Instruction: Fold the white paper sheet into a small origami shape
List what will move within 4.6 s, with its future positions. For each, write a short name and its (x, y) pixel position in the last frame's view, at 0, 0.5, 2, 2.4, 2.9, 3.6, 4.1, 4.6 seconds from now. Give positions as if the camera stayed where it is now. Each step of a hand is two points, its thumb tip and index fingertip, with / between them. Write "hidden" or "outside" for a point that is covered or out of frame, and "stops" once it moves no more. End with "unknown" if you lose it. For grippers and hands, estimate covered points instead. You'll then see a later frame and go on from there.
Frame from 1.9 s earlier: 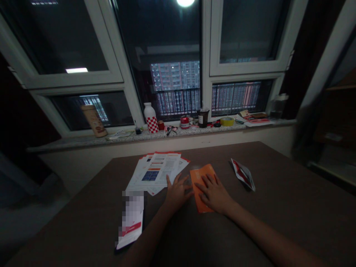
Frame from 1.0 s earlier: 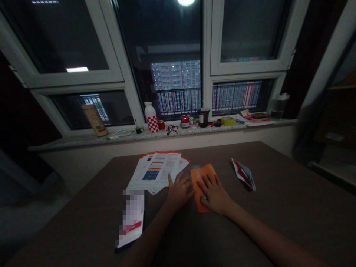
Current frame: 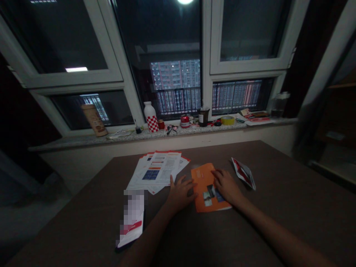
right hand: (216, 179)/(212, 172) (216, 182)/(211, 173) (216, 183)/(211, 174) (215, 184)/(212, 174) (219, 177)/(217, 178) (220, 180)/(216, 178) (218, 183)/(214, 179) (222, 191)/(214, 180)

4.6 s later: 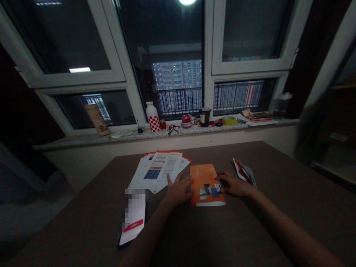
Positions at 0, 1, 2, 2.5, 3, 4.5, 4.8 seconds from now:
folded orange and white printed paper sheet: (205, 184) (202, 179) (202, 179) (199, 191) (198, 191) (199, 198) (199, 197)
left hand: (194, 191)/(194, 181) (196, 190)/(197, 180) (196, 190)/(196, 181) (201, 192)/(199, 183) (201, 193)/(201, 181) (204, 197)/(203, 185) unknown
right hand: (223, 191)/(215, 180) (220, 190)/(212, 179) (222, 200)/(212, 180) (213, 189)/(211, 191) (213, 181)/(208, 178) (212, 180)/(208, 175) (211, 180)/(208, 180)

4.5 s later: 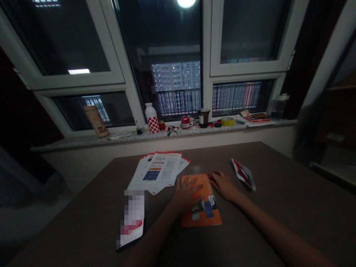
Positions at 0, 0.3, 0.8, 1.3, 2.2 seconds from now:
right hand: (211, 181)/(207, 176) (210, 181)/(208, 181) (209, 182)/(209, 182) (212, 189)/(208, 184) (212, 194)/(207, 184)

